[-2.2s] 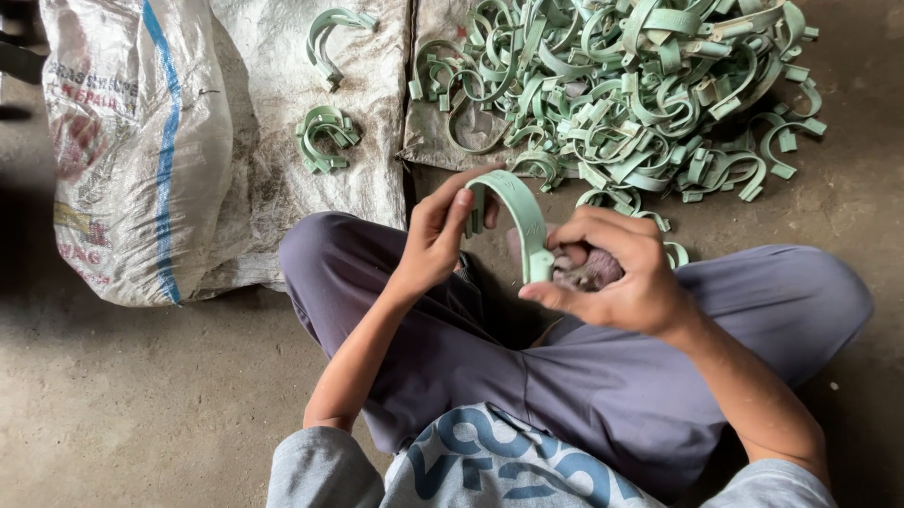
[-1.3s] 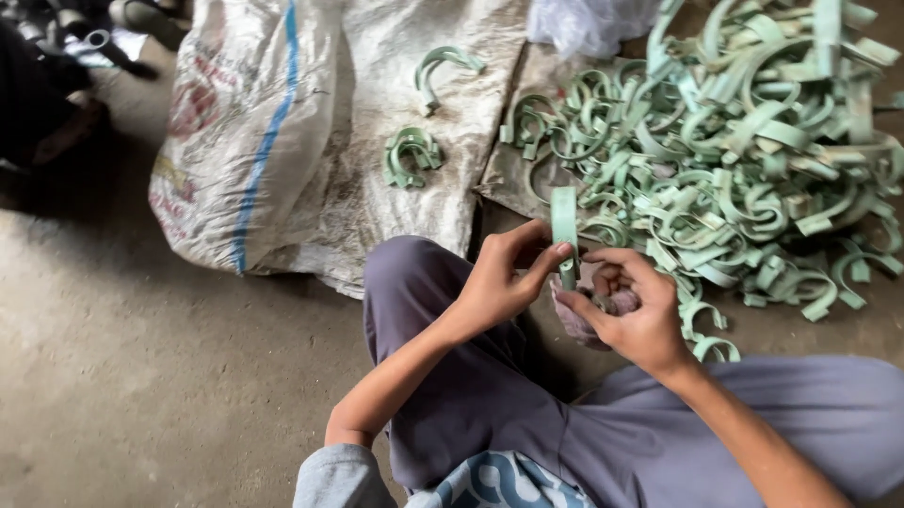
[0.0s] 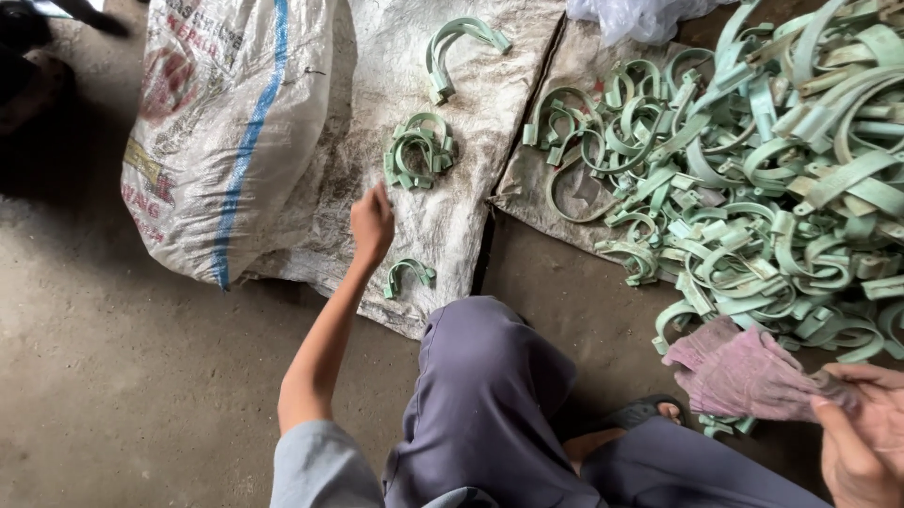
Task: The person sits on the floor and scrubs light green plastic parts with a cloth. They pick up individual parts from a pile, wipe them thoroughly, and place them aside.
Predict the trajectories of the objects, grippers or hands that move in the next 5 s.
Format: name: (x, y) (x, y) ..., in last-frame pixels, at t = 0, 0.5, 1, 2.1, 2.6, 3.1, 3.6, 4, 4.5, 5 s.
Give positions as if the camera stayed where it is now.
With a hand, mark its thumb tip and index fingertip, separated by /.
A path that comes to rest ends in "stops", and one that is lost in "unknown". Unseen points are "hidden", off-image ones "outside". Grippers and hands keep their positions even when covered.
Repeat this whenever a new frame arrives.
pink cloth: (746, 373) (826, 398) outside outside outside outside outside outside outside outside
light green plastic clamp: hidden hidden hidden hidden (806, 342) outside outside (874, 431) (836, 375) (806, 387)
left hand: (381, 185)/(389, 211) (397, 259)/(379, 240) (513, 201)/(516, 171) (672, 237)/(658, 228) (812, 371)/(807, 313) (885, 480)/(874, 426) outside/(864, 506) (771, 459)/(792, 425) (745, 379)/(766, 357) (716, 340)/(741, 355)

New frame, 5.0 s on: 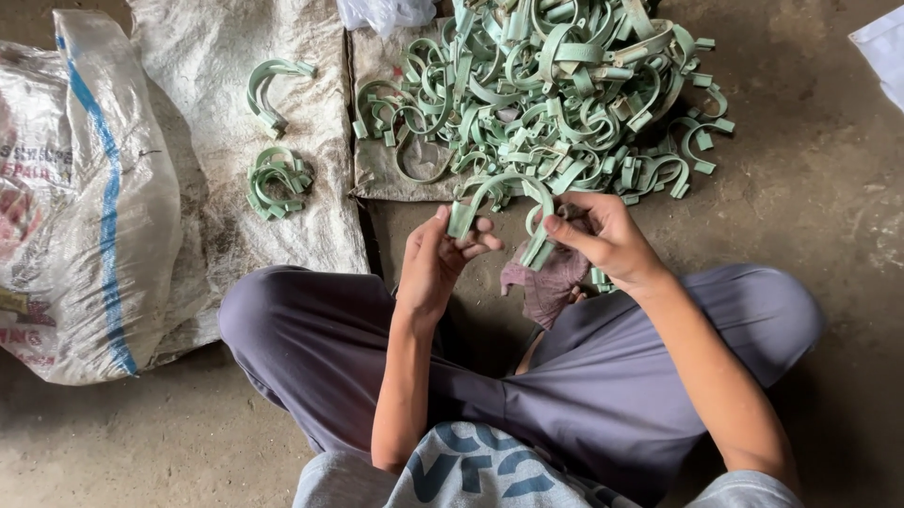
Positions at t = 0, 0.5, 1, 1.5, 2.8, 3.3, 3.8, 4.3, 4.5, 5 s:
pink cloth: (549, 279) (569, 291) (560, 297) (555, 291) (560, 286) (513, 309) (535, 287) (595, 245) (598, 243) (514, 283)
light green plastic clamp: (504, 205) (536, 193) (512, 208) (528, 195) (529, 240) (487, 249) (486, 260) (502, 273) stops
left hand: (443, 209)/(476, 211) (495, 271)/(530, 213) (551, 292)/(538, 230) (530, 262)/(538, 244) (477, 293)/(492, 229) (479, 238)/(472, 217) (480, 250)/(474, 224) (503, 261)/(497, 252) (511, 259)/(500, 247) (495, 246)/(495, 242)
right hand: (530, 220)/(531, 230) (568, 200)/(569, 227) (548, 216)/(559, 243) (557, 230)/(555, 210) (560, 247)/(563, 243) (519, 264)/(519, 259) (569, 231)/(574, 227) (517, 252)/(508, 246) (514, 246)/(503, 243) (504, 245)/(505, 243)

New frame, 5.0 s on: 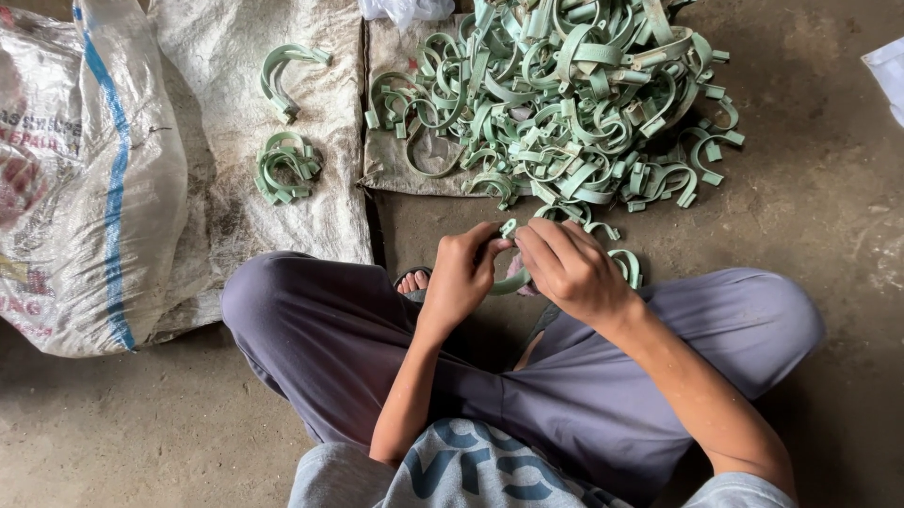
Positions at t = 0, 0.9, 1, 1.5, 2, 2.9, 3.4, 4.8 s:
pink cloth: (524, 275) (534, 279) (531, 292) (545, 284) (537, 285) (565, 274) (543, 282) (568, 266)
light green plastic clamp: (510, 260) (499, 248) (509, 251) (504, 243) (513, 223) (530, 221) (525, 212) (545, 222)
left hand: (505, 239)/(505, 237) (477, 230)/(485, 226) (489, 236)/(495, 228) (467, 231)/(482, 208) (462, 220)/(473, 183) (521, 265)/(521, 276) (523, 252)/(532, 236) (545, 275)/(548, 253)
right hand: (516, 237)/(518, 235) (541, 231)/(539, 229) (530, 238)/(525, 234) (548, 253)/(542, 254) (543, 253)/(545, 253) (580, 226)/(580, 226) (532, 227)/(528, 228) (572, 202)/(569, 201)

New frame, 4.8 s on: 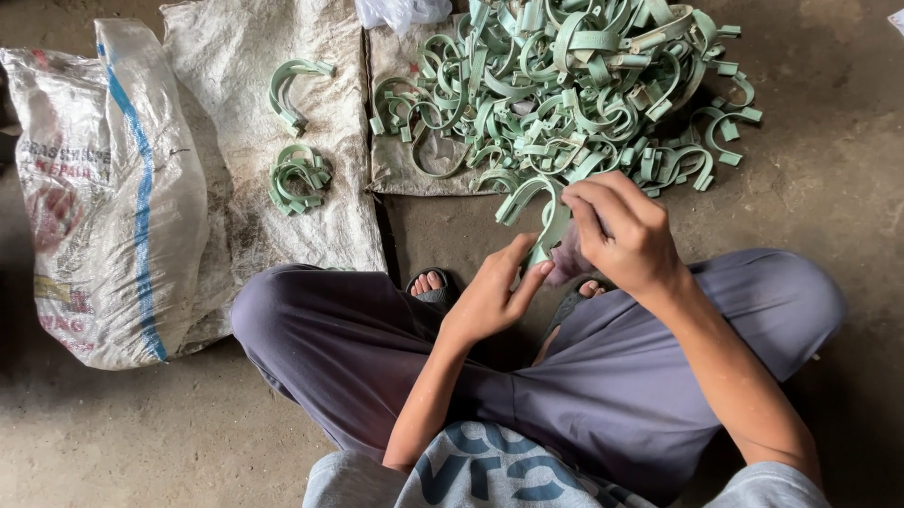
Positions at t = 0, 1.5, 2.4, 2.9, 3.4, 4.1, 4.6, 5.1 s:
pink cloth: (568, 255) (547, 261) (541, 266) (543, 264) (560, 262) (531, 286) (541, 261) (542, 274)
light green plastic clamp: (542, 213) (536, 210) (524, 204) (527, 202) (543, 209) (514, 225) (526, 208) (529, 199)
left hand: (546, 266)/(549, 244) (531, 253)/(529, 251) (523, 242)/(528, 237) (526, 245)/(530, 244) (533, 255)/(539, 255) (516, 245)/(519, 233) (523, 252)/(522, 248) (524, 246)/(524, 246)
right hand: (568, 191)/(565, 190) (546, 217)/(545, 218) (538, 228)/(533, 223) (543, 210)/(541, 210) (565, 196)/(562, 200) (538, 221)/(541, 220) (538, 221)/(536, 218) (535, 227)/(531, 233)

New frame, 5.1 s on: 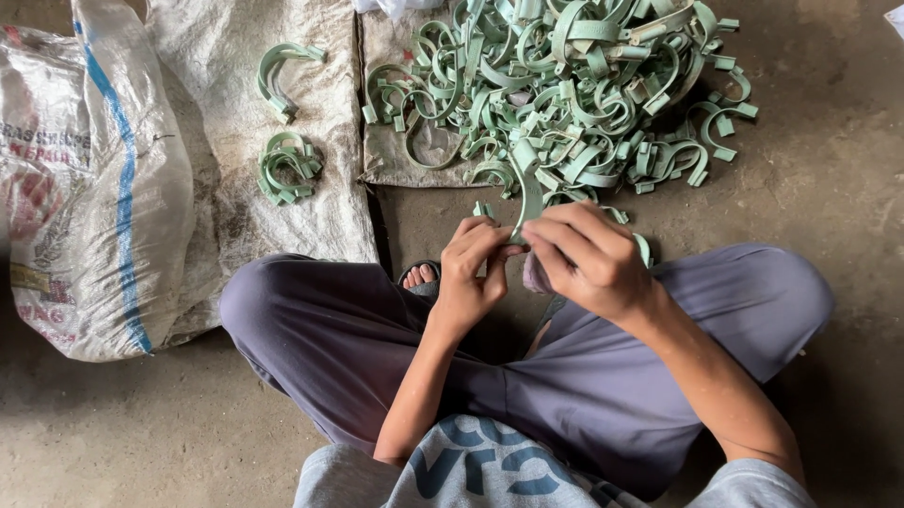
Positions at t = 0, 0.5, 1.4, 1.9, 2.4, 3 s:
pink cloth: (538, 272) (553, 257) (544, 252) (563, 239) (566, 234) (565, 243)
light green plastic clamp: (525, 195) (539, 207) (521, 207) (507, 221) (516, 208) (511, 207)
left hand: (519, 242)/(520, 242) (517, 240)/(526, 251) (514, 241)/(508, 240) (523, 246)/(513, 242) (489, 231)/(497, 233) (476, 226)/(483, 229)
right hand: (532, 224)/(528, 230) (566, 207)/(565, 201) (566, 197)/(566, 197) (592, 189)/(584, 186) (572, 195)/(564, 187) (587, 192)/(588, 174)

